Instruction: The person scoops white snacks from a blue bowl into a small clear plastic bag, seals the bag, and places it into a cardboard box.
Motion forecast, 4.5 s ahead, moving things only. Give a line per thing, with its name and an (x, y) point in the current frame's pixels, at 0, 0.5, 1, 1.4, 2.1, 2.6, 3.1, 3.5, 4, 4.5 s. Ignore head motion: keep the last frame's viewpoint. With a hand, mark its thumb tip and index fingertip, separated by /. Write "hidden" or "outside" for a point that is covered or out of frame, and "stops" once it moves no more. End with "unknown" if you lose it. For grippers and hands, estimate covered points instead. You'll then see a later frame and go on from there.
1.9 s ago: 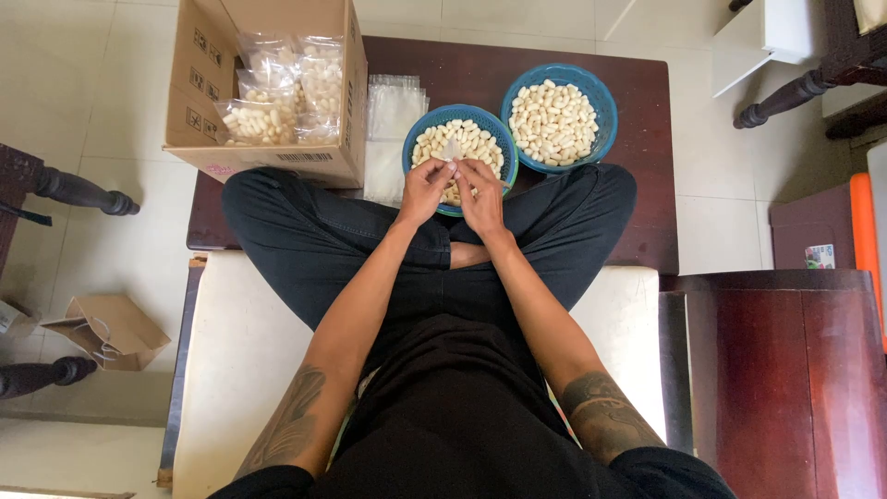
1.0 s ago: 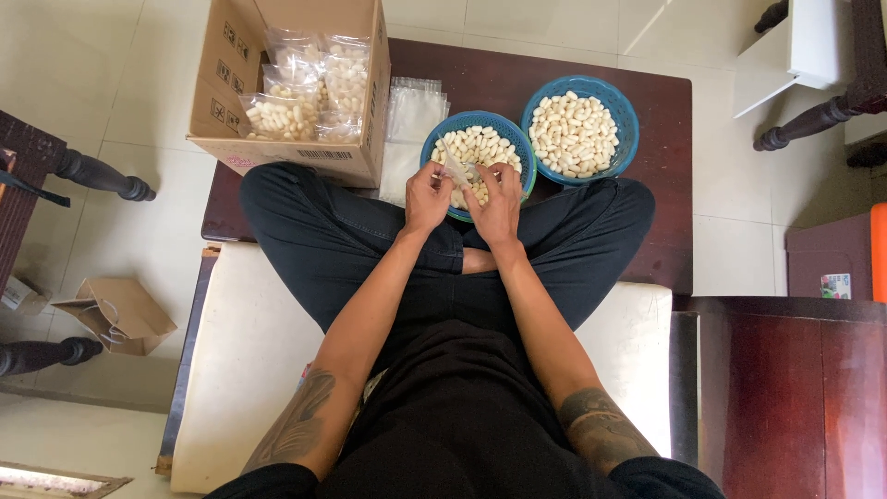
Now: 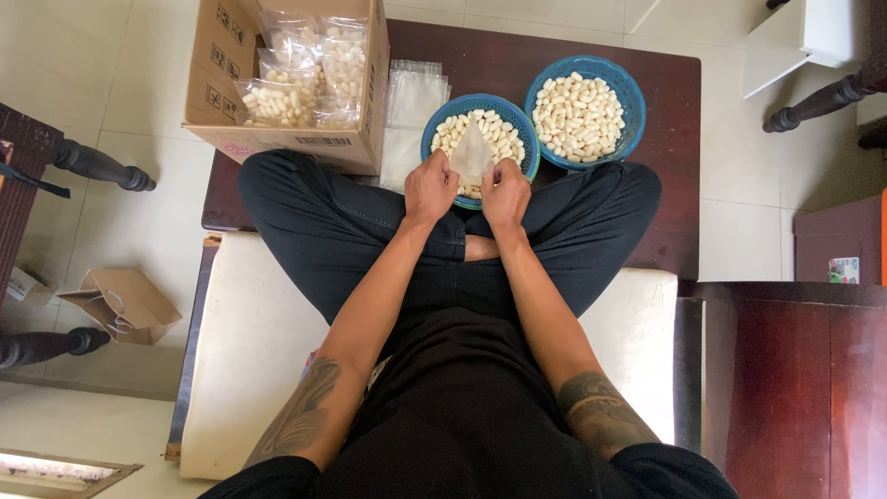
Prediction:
small clear plastic bag: (471, 155) (459, 150) (465, 153) (471, 160) (467, 152) (476, 167) (469, 169) (466, 177) (471, 161) (472, 178)
left hand: (449, 172)/(442, 173) (446, 169)/(439, 173) (456, 176)/(449, 181) (452, 176)/(444, 179) (442, 167)/(433, 173) (459, 183)/(446, 130) (451, 157)/(455, 161) (445, 160)/(452, 166) (454, 180)/(440, 120) (490, 205)/(468, 134)
right hand: (492, 165)/(498, 177) (467, 174)/(480, 179) (480, 167)/(497, 154) (495, 165)/(495, 167) (492, 165)/(494, 172) (501, 168)/(503, 173) (493, 164)/(496, 165) (493, 161)/(493, 161) (499, 165)/(498, 165) (479, 171)/(481, 170)

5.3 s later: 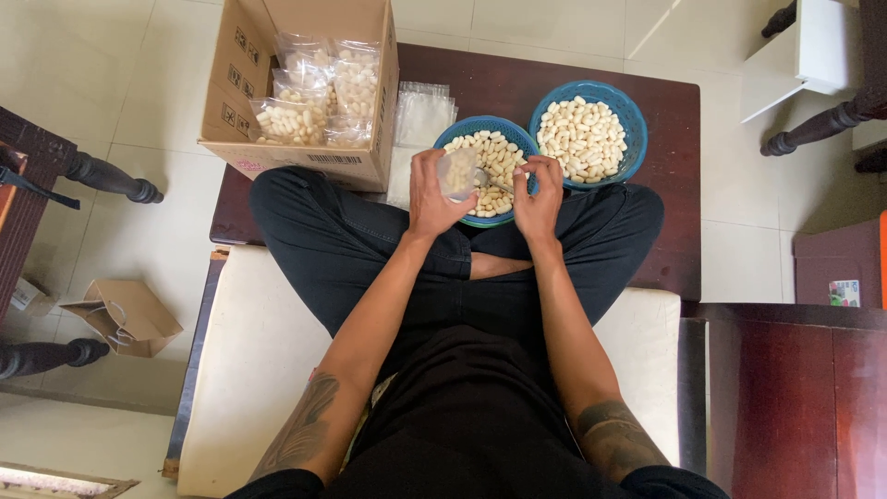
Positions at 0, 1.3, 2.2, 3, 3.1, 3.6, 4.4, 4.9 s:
small clear plastic bag: (457, 173) (445, 162) (455, 165) (462, 168) (464, 162) (445, 151) (440, 163) (440, 158)
metal spoon: (488, 182) (480, 184) (493, 151) (490, 127) (497, 118) (489, 121) (494, 174) (480, 148)
left hand: (476, 196)/(445, 150) (455, 190)/(425, 128) (462, 199)/(433, 135) (480, 203)/(443, 132) (477, 197)/(423, 129) (422, 147)/(431, 155) (411, 153)/(430, 165) (414, 155)/(427, 166)
right hand: (522, 168)/(519, 170) (497, 193)/(490, 188) (517, 166)/(511, 159) (474, 160)/(476, 167) (477, 153)/(479, 159) (505, 150)/(494, 153) (516, 179)/(511, 178) (506, 159)/(499, 158)

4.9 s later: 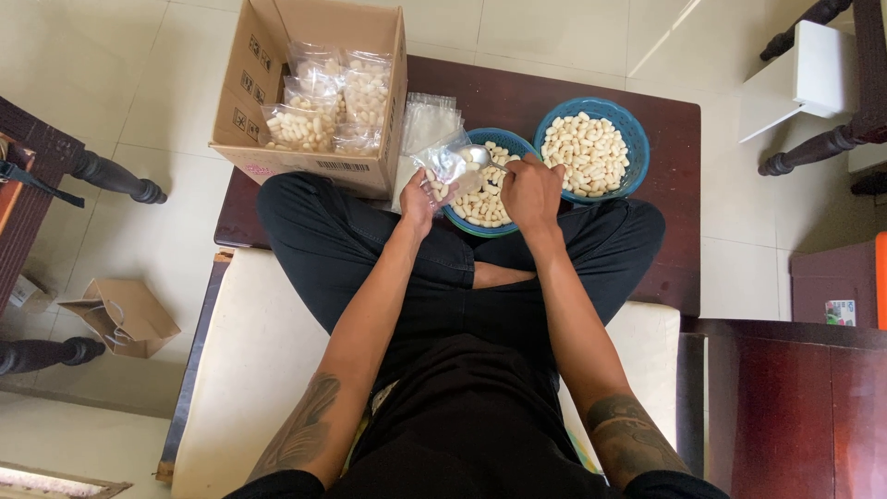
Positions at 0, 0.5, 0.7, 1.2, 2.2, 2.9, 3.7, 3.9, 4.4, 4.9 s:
metal spoon: (486, 161) (510, 188) (502, 196) (508, 172) (491, 197) (498, 188) (485, 160) (508, 156) (496, 201) (503, 177)
right hand: (512, 173)/(505, 171) (531, 193)/(525, 194) (513, 196)/(506, 197) (533, 183)/(524, 182) (511, 198)/(505, 197) (522, 194)/(515, 195) (503, 167)/(496, 166) (533, 168)/(526, 164) (508, 202)/(502, 203) (528, 188)/(521, 188)

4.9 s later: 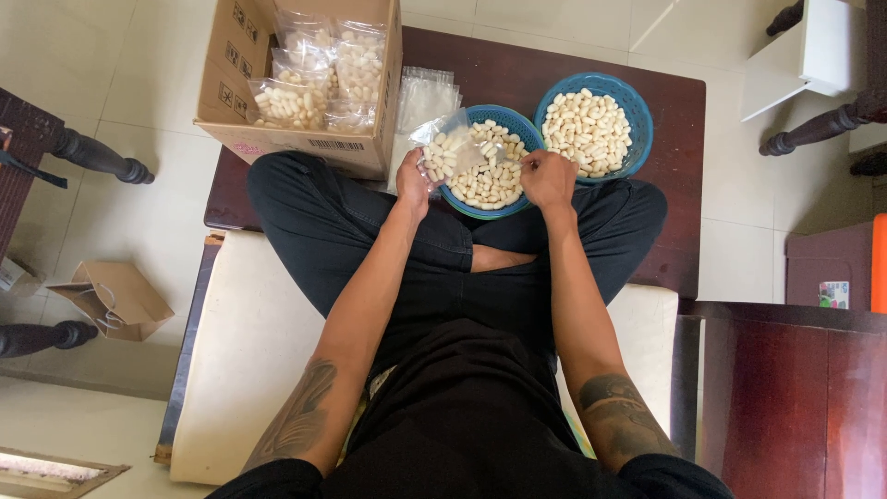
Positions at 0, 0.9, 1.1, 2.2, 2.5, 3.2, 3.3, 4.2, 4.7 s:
metal spoon: (502, 154) (503, 119) (515, 139) (490, 178) (501, 156) (489, 136) (490, 130) (486, 176) (511, 131)
left hand: (417, 148)/(428, 150) (415, 146)/(426, 148) (413, 145)/(426, 147) (436, 141)/(431, 143) (412, 132)/(433, 129) (441, 139)/(458, 142) (443, 143)/(453, 144) (413, 129)/(441, 132) (433, 140)/(438, 134)
right hand: (527, 165)/(520, 165) (534, 134)/(526, 131) (542, 147)/(534, 146) (505, 181)/(498, 181) (526, 163)/(518, 165) (506, 135)/(498, 136) (506, 128)/(500, 131) (508, 177)/(501, 177) (543, 139)/(531, 135)

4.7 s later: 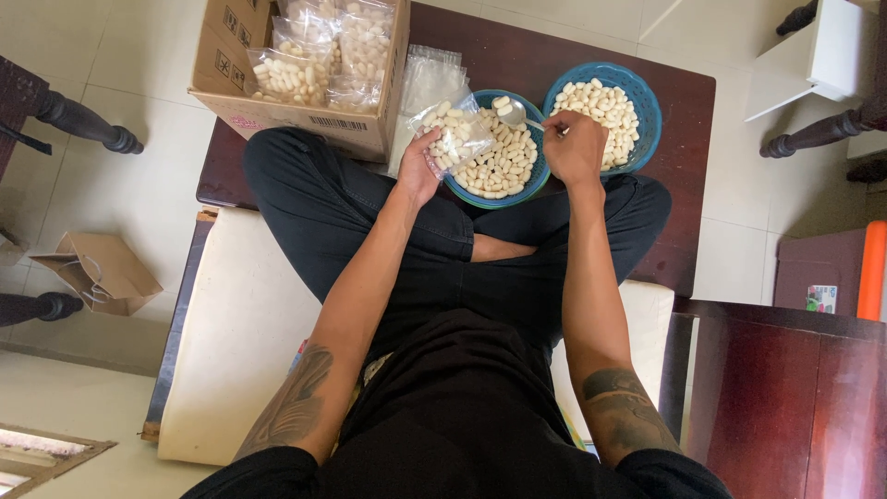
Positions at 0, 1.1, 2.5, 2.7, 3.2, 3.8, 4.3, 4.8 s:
metal spoon: (521, 118) (498, 165) (514, 123) (505, 127) (517, 105) (492, 162) (517, 127) (511, 114)
left hand: (440, 122)/(444, 116) (425, 117)/(445, 117) (422, 115)/(448, 115) (423, 113)/(452, 113) (423, 117)/(444, 115) (410, 114)/(436, 112) stops
right hand: (554, 128)/(541, 123) (522, 167)/(514, 169) (543, 133)/(534, 132) (525, 133)/(518, 133) (546, 113)/(539, 113) (515, 168)/(509, 172) (545, 141)/(536, 143) (543, 129)/(535, 125)

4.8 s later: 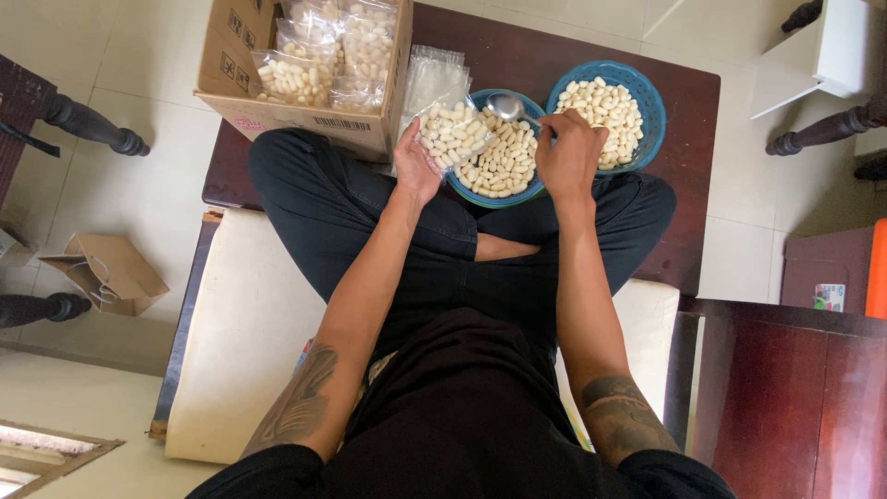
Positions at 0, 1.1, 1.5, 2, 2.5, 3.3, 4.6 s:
metal spoon: (514, 112) (519, 139) (509, 117) (490, 115) (505, 143) (494, 172) (494, 172)
left hand: (415, 116)/(441, 112) (440, 125)/(444, 116) (451, 130)/(454, 120) (447, 131)/(446, 118) (448, 128)/(442, 115) (444, 128)/(445, 119) (453, 137)/(450, 122)
right hand: (547, 127)/(538, 123) (546, 153)/(537, 151) (541, 129)/(531, 127) (525, 128)/(516, 126) (534, 147)/(524, 150) (508, 174)/(502, 173) (498, 177)/(512, 162)

